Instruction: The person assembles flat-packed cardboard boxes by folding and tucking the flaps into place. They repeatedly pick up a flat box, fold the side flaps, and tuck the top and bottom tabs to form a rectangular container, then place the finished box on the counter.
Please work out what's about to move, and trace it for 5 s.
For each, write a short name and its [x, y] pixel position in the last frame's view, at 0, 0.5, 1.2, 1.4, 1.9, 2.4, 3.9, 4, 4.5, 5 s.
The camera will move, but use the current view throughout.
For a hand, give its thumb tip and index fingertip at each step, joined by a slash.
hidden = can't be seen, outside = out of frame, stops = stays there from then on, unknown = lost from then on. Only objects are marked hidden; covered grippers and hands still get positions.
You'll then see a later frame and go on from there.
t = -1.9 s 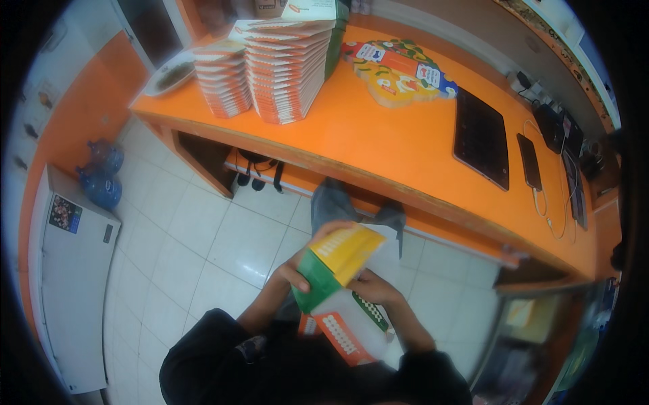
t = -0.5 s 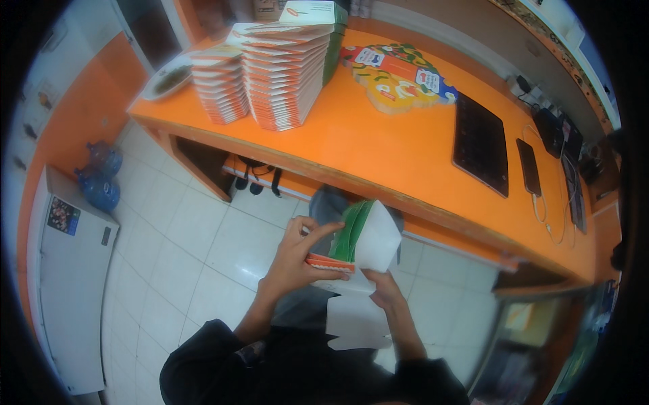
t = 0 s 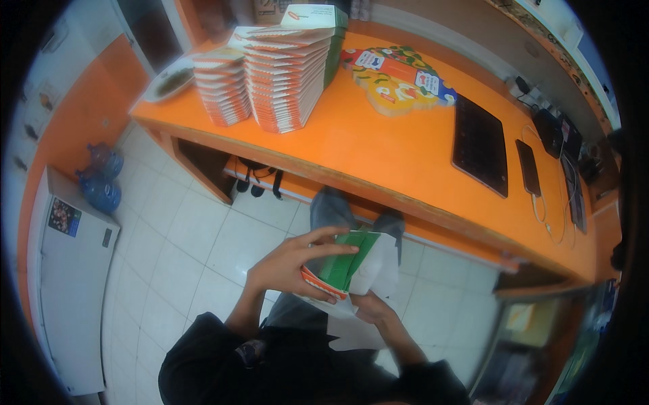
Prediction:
yellow, green and white cardboard box: [347, 268] [338, 265] [322, 264] [324, 260] [343, 263] [340, 262] [236, 40] [240, 37] [242, 34] [242, 41]
left hand: [331, 300]/[353, 252] [298, 248]/[284, 207] [274, 248]/[293, 242] [277, 248]/[298, 239] [301, 255]/[300, 239] [293, 269]/[277, 223] [200, 61]/[185, 53] [203, 56]/[186, 54] [221, 43]/[192, 65] [250, 57]/[235, 54]
right hand: [339, 292]/[330, 275] [346, 268]/[344, 243] [333, 249]/[331, 226] [338, 238]/[347, 212] [339, 269]/[332, 251] [350, 246]/[348, 234] [355, 261]/[347, 254] [351, 261]/[344, 255] stops

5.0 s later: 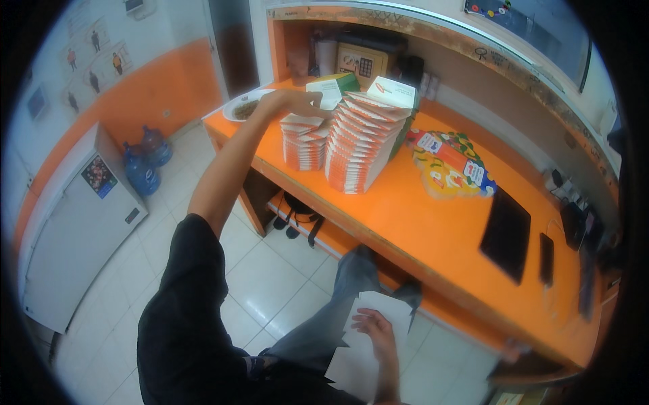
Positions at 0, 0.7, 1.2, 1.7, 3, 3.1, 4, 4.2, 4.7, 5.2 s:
yellow, green and white cardboard box: [324, 95] [327, 96] [334, 101] [323, 110] [321, 110] [321, 110] [320, 98] stops
short stack of nested cardboard boxes: [306, 142] [311, 144] [320, 142] [309, 139] [312, 139] [312, 139] [305, 132] stops
left hand: [331, 114]/[317, 105] [333, 128]/[328, 108] [332, 141]/[331, 112] [323, 141]/[320, 118] [344, 108]/[329, 90] [345, 108]/[331, 89] [364, 312]/[357, 287] [364, 312]/[360, 286] [362, 311]/[362, 287] [362, 312]/[366, 292]
right hand: [364, 318]/[358, 311] [350, 318]/[344, 314] [346, 316]/[341, 312] [349, 322]/[343, 317] [365, 315]/[361, 312] [371, 315]/[369, 311] [378, 328]/[402, 312] [385, 308]/[404, 292] [381, 296]/[383, 291] [383, 304]/[387, 300]

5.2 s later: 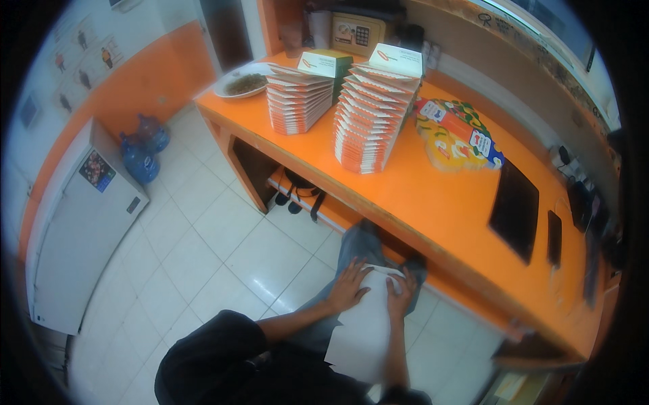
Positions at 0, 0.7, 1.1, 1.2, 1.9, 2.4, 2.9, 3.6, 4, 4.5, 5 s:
cardboard box blank, white inside with yellow and green print: [363, 321] [364, 322] [364, 326] [363, 326] [375, 314] [376, 323] [371, 322] [367, 320] [367, 323] [366, 328] [366, 329]
left hand: [368, 289]/[370, 268] [372, 290]/[374, 284] [370, 294]/[366, 274] [367, 293]/[365, 281] [381, 289]/[381, 285] [373, 280]/[364, 281] [377, 279]/[370, 277] [375, 282]/[368, 282] [380, 291]/[370, 288] [377, 293]/[374, 288] [376, 295]/[374, 292]
right hand: [389, 280]/[392, 276] [379, 286]/[390, 280] [380, 293]/[397, 284] [382, 294]/[401, 286] [400, 281]/[402, 280] [382, 287]/[385, 283] [387, 280]/[397, 272] [386, 289]/[389, 289] [382, 293]/[385, 291] [380, 296]/[383, 291] [379, 298]/[381, 294]

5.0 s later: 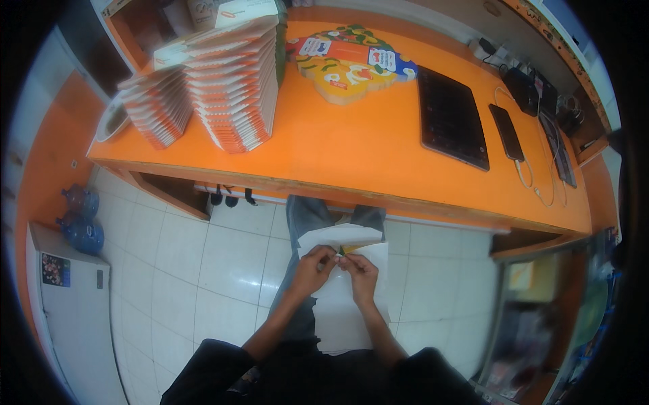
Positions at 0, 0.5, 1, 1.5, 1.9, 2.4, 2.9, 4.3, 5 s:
cardboard box blank, white inside with yellow and green print: [345, 296] [349, 292] [351, 285] stops
left hand: [337, 259]/[334, 256] [337, 261]/[336, 257] [326, 254]/[323, 247] [324, 256]/[320, 260] [324, 263]/[321, 268] [325, 262]/[319, 268] [314, 259]/[310, 265] [321, 267]/[317, 269] [324, 271]/[322, 270]
right hand: [342, 259]/[343, 253] [343, 260]/[341, 256] [325, 266]/[333, 251] [323, 275]/[326, 265] [327, 267]/[327, 264] [322, 274]/[326, 268] [316, 288]/[323, 266] [322, 286]/[329, 264] [330, 278]/[331, 266]

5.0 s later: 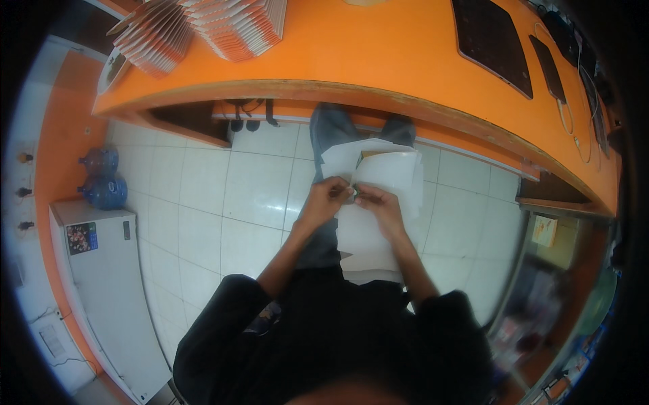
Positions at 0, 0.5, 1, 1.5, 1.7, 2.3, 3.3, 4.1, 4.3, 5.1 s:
cardboard box blank, white inside with yellow and green print: [379, 210] [381, 211] [376, 197] [379, 198] [383, 197] [391, 217] stops
left hand: [350, 191]/[348, 190] [356, 204]/[357, 191] [344, 188]/[339, 167] [337, 182]/[332, 184] [339, 189]/[337, 193] [342, 208]/[338, 205] [339, 212]/[340, 207] [341, 209]/[343, 203] [342, 209]/[343, 205] [351, 209]/[343, 205]
right hand: [357, 200]/[358, 185] [360, 193]/[362, 193] [354, 200]/[363, 177] [342, 223]/[345, 208] [353, 209]/[351, 208] [348, 211]/[345, 206] [350, 213]/[345, 212] [354, 208]/[346, 209] [354, 207]/[346, 209] [352, 206]/[350, 205]

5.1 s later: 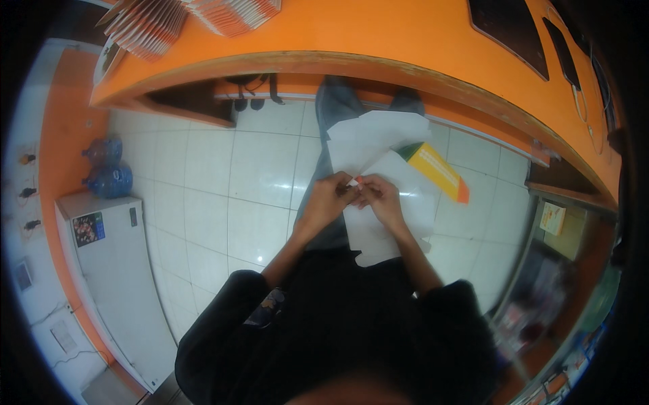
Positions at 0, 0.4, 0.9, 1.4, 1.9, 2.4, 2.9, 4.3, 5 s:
cardboard box blank, white inside with yellow and green print: [401, 195] [399, 196] [393, 173] [388, 172] [374, 189] [363, 173] [344, 168] [359, 189] [353, 190]
left hand: [358, 188]/[350, 183] [355, 187]/[352, 180] [346, 175]/[339, 174] [364, 205]/[366, 182] [375, 194]/[372, 187] [373, 195]/[372, 193] [373, 193]/[370, 192] [386, 198]/[384, 175] [372, 175]/[371, 164]
right hand: [360, 185]/[357, 183] [361, 181]/[358, 179] [379, 183]/[377, 172] [390, 193]/[402, 180] [396, 189]/[395, 190] [384, 189]/[384, 189] [380, 195]/[378, 194] [393, 175]/[393, 175] [388, 182]/[387, 180]

